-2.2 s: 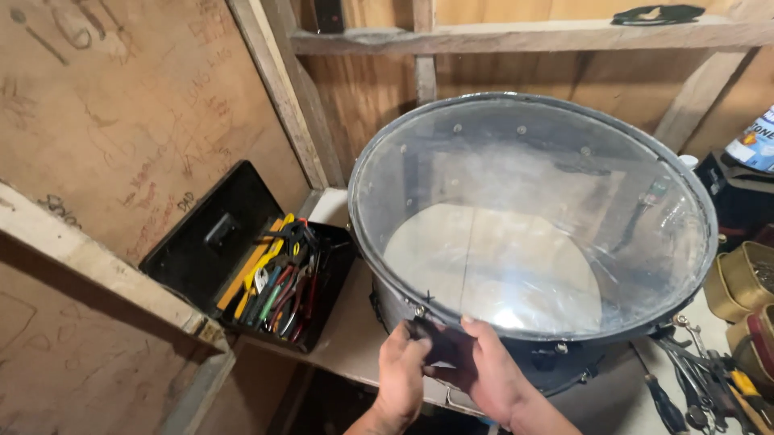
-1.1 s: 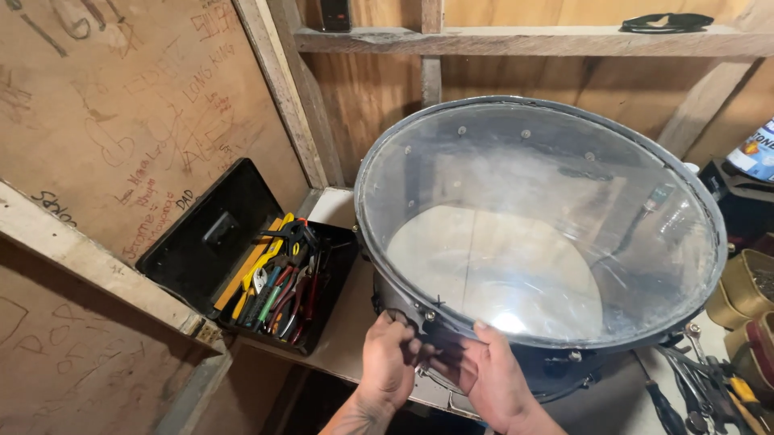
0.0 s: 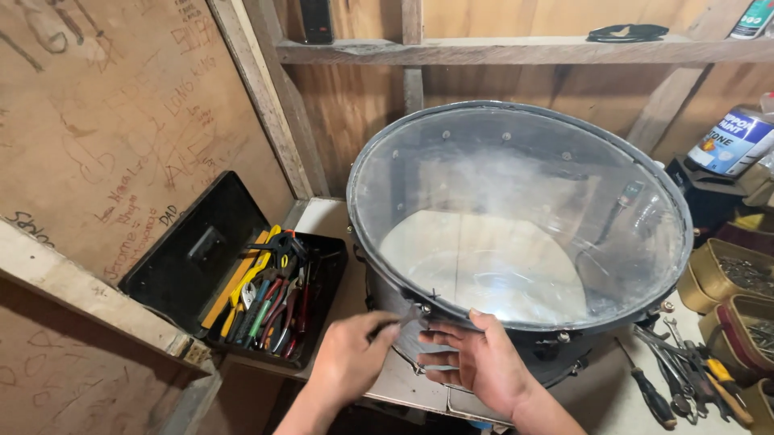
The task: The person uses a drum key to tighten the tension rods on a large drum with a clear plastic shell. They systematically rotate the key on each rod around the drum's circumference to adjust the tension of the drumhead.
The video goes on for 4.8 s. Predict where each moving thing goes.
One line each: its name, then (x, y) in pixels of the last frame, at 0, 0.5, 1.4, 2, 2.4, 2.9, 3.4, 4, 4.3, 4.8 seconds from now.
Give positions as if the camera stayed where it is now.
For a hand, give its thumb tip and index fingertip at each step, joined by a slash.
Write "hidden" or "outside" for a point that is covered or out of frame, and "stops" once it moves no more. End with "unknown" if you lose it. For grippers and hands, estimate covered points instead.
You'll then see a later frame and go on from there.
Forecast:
silver metal wrench: (393, 321) (397, 317) (399, 322) (399, 320) (442, 345) (393, 318) (437, 358) (406, 327) (402, 310) (414, 361)
left hand: (394, 331)/(394, 319) (401, 318)/(395, 319) (400, 319)/(395, 321) (396, 322)/(395, 325) (445, 339)/(443, 341) (393, 316)/(389, 315) (439, 337)/(435, 344) (404, 324)/(401, 326) (404, 307)/(396, 315) (422, 335)/(424, 351)

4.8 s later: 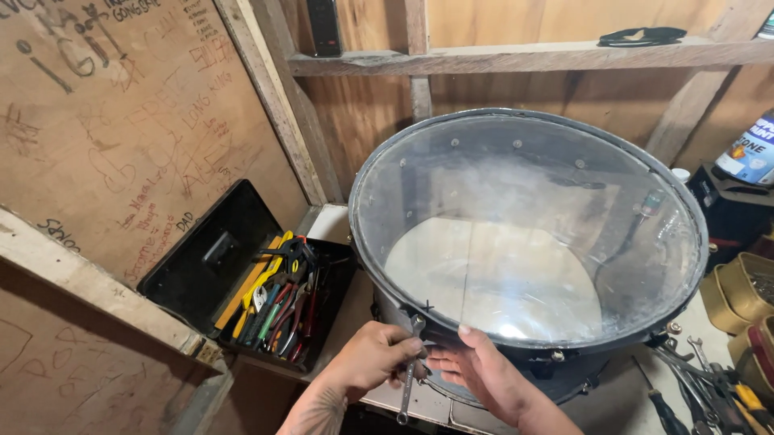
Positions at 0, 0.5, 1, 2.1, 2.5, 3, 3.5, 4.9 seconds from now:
silver metal wrench: (410, 370) (419, 355) (396, 318) (393, 332) (394, 323) (438, 367) (398, 317) (395, 325)
left hand: (418, 344)/(420, 360) (423, 343)/(426, 355) (396, 319)/(393, 317) (398, 328)/(394, 329) (398, 322)/(393, 325) (435, 338)/(438, 348) (402, 314)/(394, 317) (402, 324)/(392, 330)

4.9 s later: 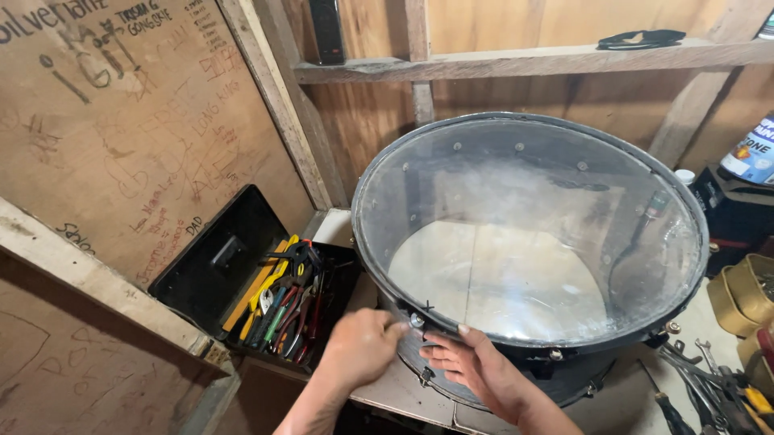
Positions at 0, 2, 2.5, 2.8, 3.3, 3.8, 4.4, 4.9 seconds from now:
silver metal wrench: (400, 326) hidden hidden (360, 281) (402, 316) (442, 358) (401, 315) (438, 355)
right hand: (466, 326)/(425, 338) (682, 306)/(671, 296) (667, 305)/(658, 303) unknown

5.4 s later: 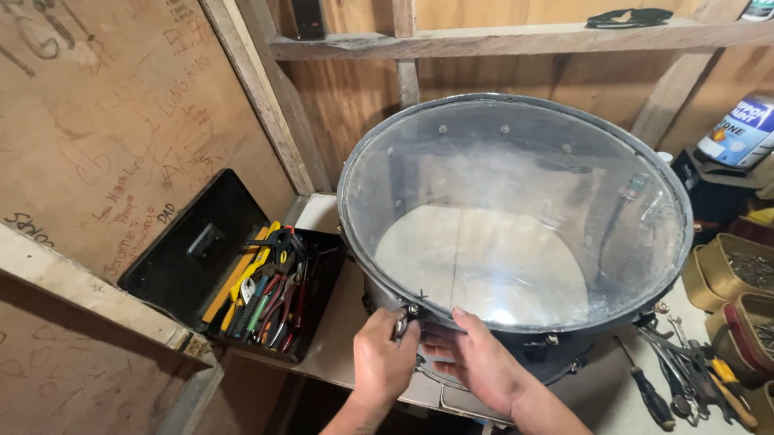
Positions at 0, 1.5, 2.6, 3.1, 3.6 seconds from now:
silver metal wrench: (400, 326) (398, 332) (409, 330) (404, 331) (416, 323)

